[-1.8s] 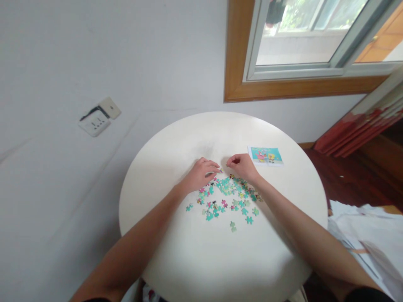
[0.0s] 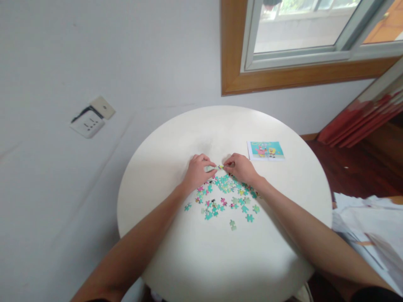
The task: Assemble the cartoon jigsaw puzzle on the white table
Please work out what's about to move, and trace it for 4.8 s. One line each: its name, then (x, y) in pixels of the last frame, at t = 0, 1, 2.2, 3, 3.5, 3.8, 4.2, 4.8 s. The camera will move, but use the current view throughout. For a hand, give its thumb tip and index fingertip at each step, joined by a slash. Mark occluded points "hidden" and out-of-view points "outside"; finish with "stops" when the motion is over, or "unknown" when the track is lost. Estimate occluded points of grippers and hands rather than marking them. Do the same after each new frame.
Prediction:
pale green puzzle piece: (203, 211) (203, 211) (203, 211) (202, 209) (197, 198) (215, 168) (228, 161) (226, 165)
left hand: (216, 170)/(216, 167) (207, 163)/(210, 163) (205, 162)/(208, 161) (207, 164)/(210, 164) (208, 164)/(211, 164) (214, 168)/(218, 167) (220, 175)/(227, 169) (220, 175)/(227, 169)
right hand: (225, 168)/(224, 167) (243, 155)/(240, 157) (240, 161)/(237, 161) (201, 212)/(206, 212) (204, 210)/(196, 204) (221, 169)/(218, 172) (229, 160)/(228, 162) (226, 165)/(226, 165)

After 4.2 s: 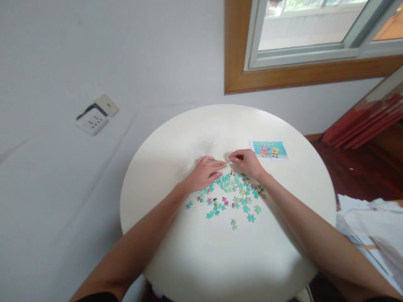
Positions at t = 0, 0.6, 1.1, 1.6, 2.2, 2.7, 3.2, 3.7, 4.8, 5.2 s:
turquoise puzzle piece: hidden hidden hidden hidden hidden hidden hidden hidden (221, 176) (203, 171)
left hand: (222, 174)/(229, 168) (222, 174)/(229, 169) (222, 175)/(228, 168) (222, 173)/(228, 168) (211, 160)/(215, 156) (204, 161)/(206, 160) (205, 160)/(207, 161) (206, 159)/(206, 162) (222, 176)/(220, 177) (204, 170)/(200, 173)
right hand: (231, 159)/(230, 161) (228, 164)/(227, 164) (232, 162)/(230, 164) (229, 167)/(228, 165) (239, 158)/(238, 159) (245, 159)/(241, 161) (253, 154)/(250, 154) (254, 158)/(256, 154) (253, 151)/(253, 152) (254, 151)/(253, 152)

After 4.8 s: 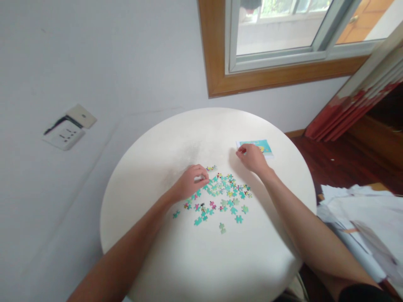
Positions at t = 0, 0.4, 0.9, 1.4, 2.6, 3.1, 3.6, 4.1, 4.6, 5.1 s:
turquoise puzzle piece: (207, 181) (189, 178) stops
left hand: (208, 180)/(206, 182) (190, 177)/(187, 180) (189, 171)/(186, 174) (189, 163)/(190, 167) (191, 169)/(191, 168) stops
right hand: (238, 152)/(238, 154) (239, 152)/(239, 154) (239, 154)/(238, 154) (237, 157)/(235, 157) (246, 162)/(246, 169) stops

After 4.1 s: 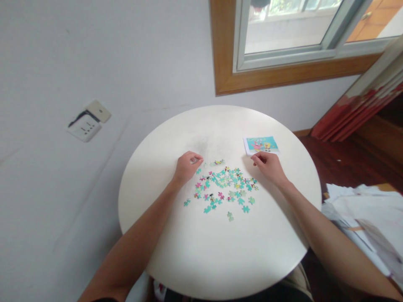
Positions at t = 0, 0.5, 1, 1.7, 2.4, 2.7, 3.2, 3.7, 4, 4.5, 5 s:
green puzzle piece with black patch: (208, 178) (208, 178) (208, 178) (208, 178) (208, 178) (208, 178) (207, 177) (214, 164) (216, 164) (224, 158) (224, 161)
left hand: (201, 160)/(201, 160) (201, 160)/(202, 160) (200, 161)/(201, 161) (204, 165)/(204, 165) (209, 179)/(211, 176) (207, 177)/(211, 178) (206, 179)/(208, 179) (213, 165)/(216, 163) (214, 163)/(215, 161) (216, 166)/(222, 164) (218, 172)/(222, 164)
right hand: (253, 157)/(253, 163) (252, 157)/(252, 163) (252, 157)/(252, 164) (252, 157)/(252, 163) (252, 157)/(253, 163) (252, 157)/(253, 163) (252, 157)/(253, 164) (241, 160)/(240, 164) (216, 166)/(217, 166) (228, 156)/(228, 159) (227, 159)/(226, 161)

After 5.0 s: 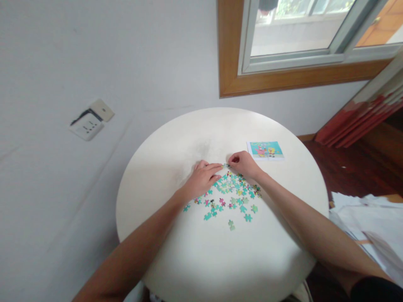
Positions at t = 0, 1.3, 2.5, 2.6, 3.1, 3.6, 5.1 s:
left hand: (220, 177)/(225, 169) (209, 167)/(211, 165) (209, 164)/(210, 165) (206, 161)/(208, 162) (204, 160)/(205, 162) (204, 162)/(206, 162) (221, 175)/(226, 168)
right hand: (230, 163)/(229, 165) (236, 165)/(233, 166) (236, 162)/(234, 165) (238, 160)/(237, 163) (246, 162)/(244, 163) (257, 173)/(255, 174) (235, 158)/(235, 159)

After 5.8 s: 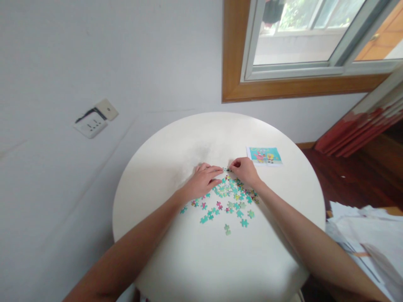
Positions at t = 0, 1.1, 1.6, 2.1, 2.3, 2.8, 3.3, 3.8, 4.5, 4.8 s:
left hand: (221, 181)/(226, 174) (222, 181)/(226, 174) (205, 163)/(209, 159) (201, 163)/(203, 163) (201, 164)/(203, 164) (202, 164)/(204, 164) (200, 164)/(202, 163) (200, 164)/(202, 164) (202, 166)/(204, 166) (202, 167)/(204, 167)
right hand: (232, 167)/(231, 169) (233, 169)/(231, 170) (243, 160)/(241, 163) (252, 154)/(248, 157) (253, 154)/(249, 155) (253, 153)/(249, 155) (251, 154)/(248, 156) stops

